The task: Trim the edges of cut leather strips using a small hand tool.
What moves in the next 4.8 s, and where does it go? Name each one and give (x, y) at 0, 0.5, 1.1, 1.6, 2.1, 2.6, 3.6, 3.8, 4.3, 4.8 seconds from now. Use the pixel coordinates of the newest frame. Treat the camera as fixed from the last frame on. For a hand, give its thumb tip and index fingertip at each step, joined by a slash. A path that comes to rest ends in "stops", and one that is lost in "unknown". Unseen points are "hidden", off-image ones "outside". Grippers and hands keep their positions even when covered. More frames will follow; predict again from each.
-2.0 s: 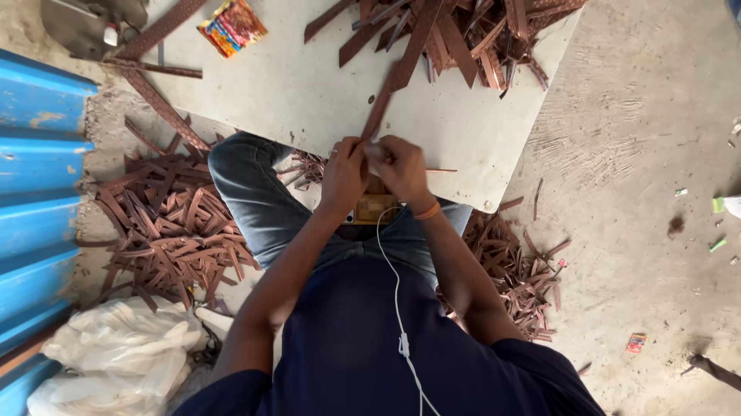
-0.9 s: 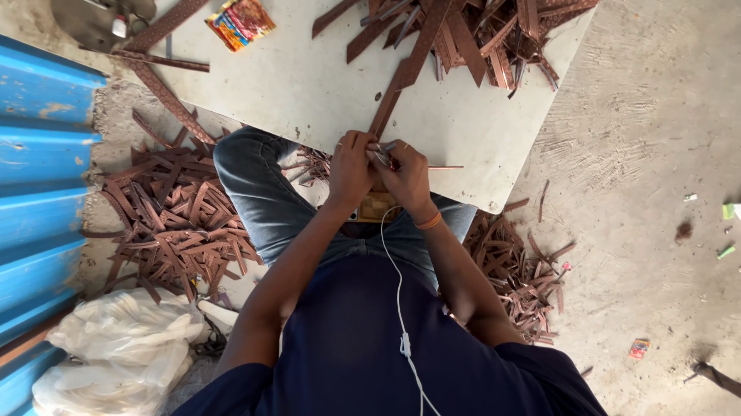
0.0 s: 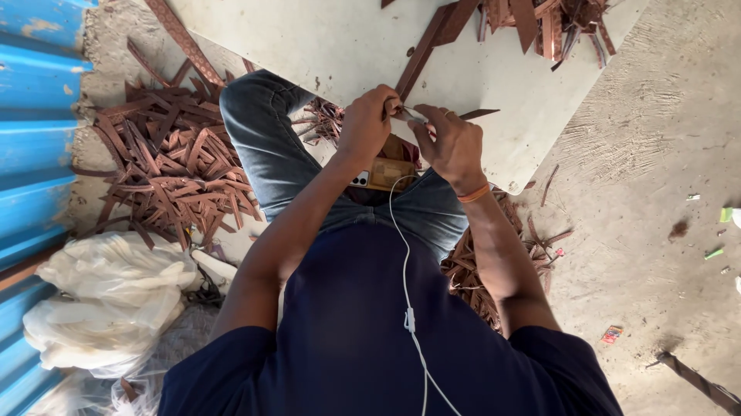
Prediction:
brown V-shaped leather strap: (406, 83) (401, 79) (398, 82) (400, 83) (398, 86) (399, 88) (392, 91) (397, 89) stops
left hand: (391, 101)/(392, 96) (390, 121)/(393, 101) (388, 105)/(386, 104) (389, 114)/(390, 107) (389, 112)/(390, 106) (385, 107)/(388, 106) (377, 117)/(381, 110) (382, 115)/(382, 108) stops

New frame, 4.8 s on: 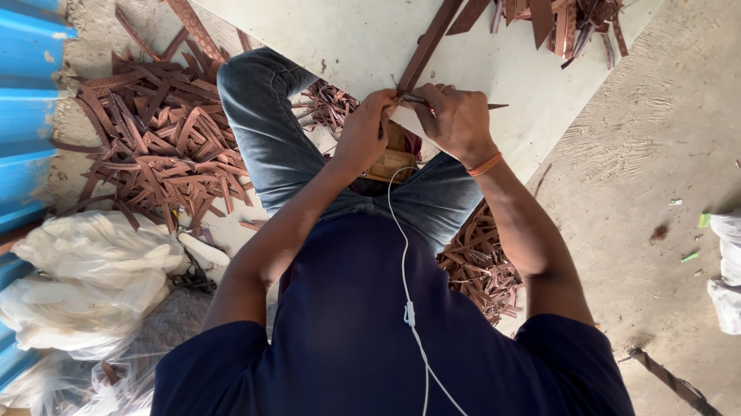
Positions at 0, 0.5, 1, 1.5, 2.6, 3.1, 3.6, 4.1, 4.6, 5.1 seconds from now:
small red-handled thread snips: (416, 99) (418, 101) (419, 103) (419, 101) hidden hidden (439, 112) (467, 88) (453, 113) (431, 104)
brown V-shaped leather strap: (412, 73) (414, 73) (414, 74) (408, 76) (157, 119) hidden hidden hidden hidden hidden
brown V-shaped leather strap: hidden hidden hidden hidden hidden hidden (408, 71) (414, 60) (427, 74) (424, 65)
left hand: (389, 109)/(393, 94) (387, 106)/(391, 98) (385, 103)/(388, 99) (381, 100)/(385, 96) (345, 125)/(338, 110) (360, 141)/(363, 138) (394, 135)/(396, 127) (399, 92)/(403, 79) (414, 89)/(408, 85) (410, 85)/(408, 87)
right hand: (412, 99)/(419, 99) (412, 103)/(421, 99) (411, 107)/(428, 99) (414, 105)/(429, 100) (371, 102)/(372, 68) outside (433, 117)/(440, 100) (451, 89)/(462, 85) (428, 105)/(432, 98) (427, 105)/(435, 90)

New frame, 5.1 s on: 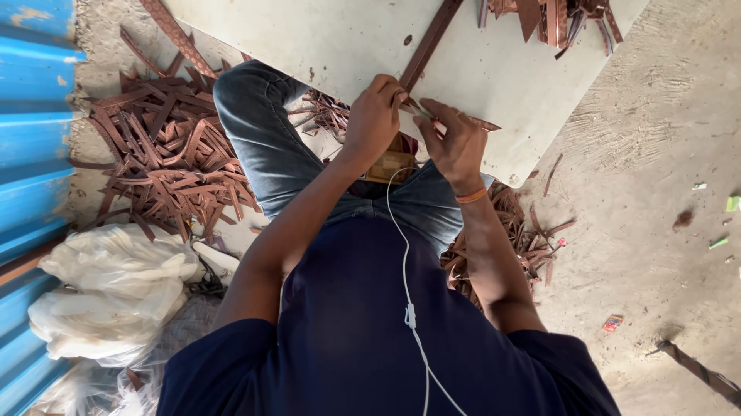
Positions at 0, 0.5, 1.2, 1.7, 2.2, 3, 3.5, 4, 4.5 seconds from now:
left hand: (401, 94)/(400, 96) (403, 94)/(399, 96) (401, 93)/(398, 92) (399, 100)/(398, 93) (401, 105)/(399, 102) (399, 105)/(395, 103) (394, 96)/(391, 94) (393, 101)/(391, 97) (398, 109)/(396, 104)

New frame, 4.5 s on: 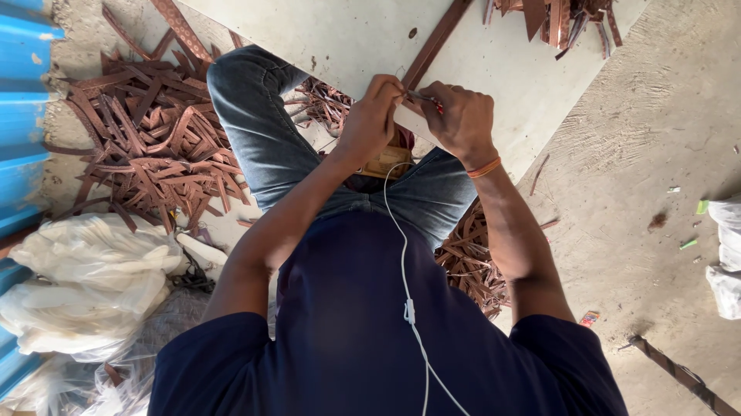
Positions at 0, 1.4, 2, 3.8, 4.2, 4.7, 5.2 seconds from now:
small red-handled thread snips: (426, 101) (420, 103) (416, 100) hidden (421, 109) (462, 83) (428, 108)
brown V-shaped leather strap: hidden hidden hidden hidden (398, 83) (408, 73) (408, 70)
left hand: (400, 102)/(399, 96) (389, 99)/(387, 93) (387, 92)/(387, 92) (356, 140)/(359, 139) (375, 131)/(374, 126) (403, 104)/(400, 77) (401, 107)/(399, 87)

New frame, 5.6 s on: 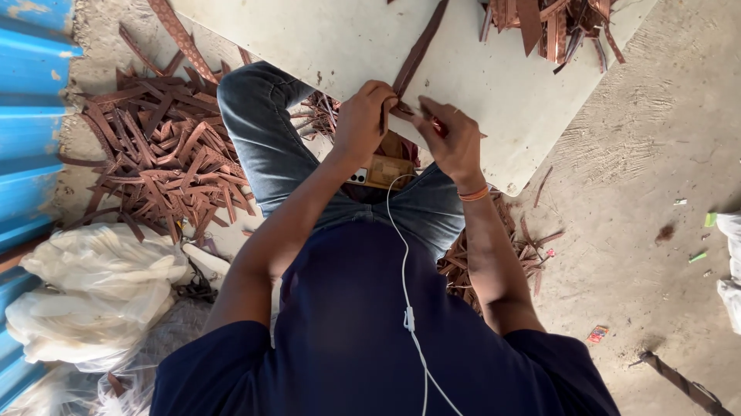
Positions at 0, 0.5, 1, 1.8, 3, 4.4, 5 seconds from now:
small red-handled thread snips: (434, 122) (421, 114) (356, 134) (553, 101) (468, 120) (430, 113) (437, 99)
brown V-shaped leather strap: (404, 81) (399, 90) (297, 93) hidden hidden hidden hidden
brown V-shaped leather strap: hidden hidden hidden (504, 65) (442, 107) (405, 92) (422, 76)
left hand: (392, 99)/(392, 98) (353, 98)/(354, 94) (345, 138)/(348, 129) (410, 144)/(407, 117) (413, 116)/(411, 107) (398, 110)/(398, 87) (399, 106)/(406, 93)
right hand: (416, 116)/(422, 98) (410, 117)/(419, 97) (339, 140)/(348, 109) (525, 92)/(518, 96) (441, 111)/(439, 116) (417, 113)/(427, 111) (429, 106)/(440, 99)

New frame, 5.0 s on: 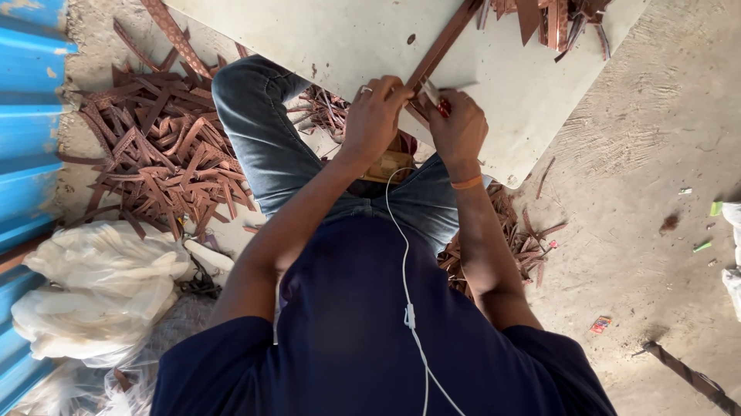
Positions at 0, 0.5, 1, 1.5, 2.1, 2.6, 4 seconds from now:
small red-handled thread snips: (437, 98) (454, 84) (458, 103) (447, 110) (430, 113) stops
left hand: (399, 105)/(405, 93) (405, 120)/(408, 97) (428, 112)/(419, 105) (411, 100)/(413, 100) (416, 99)/(412, 101) (416, 100)/(412, 103) (409, 125)/(405, 118)
right hand: (429, 105)/(440, 98) (427, 84)/(440, 86) (434, 98)/(439, 98) (430, 111)/(445, 108) (433, 114)/(436, 108) (431, 112)/(434, 110) (424, 113)/(427, 108)

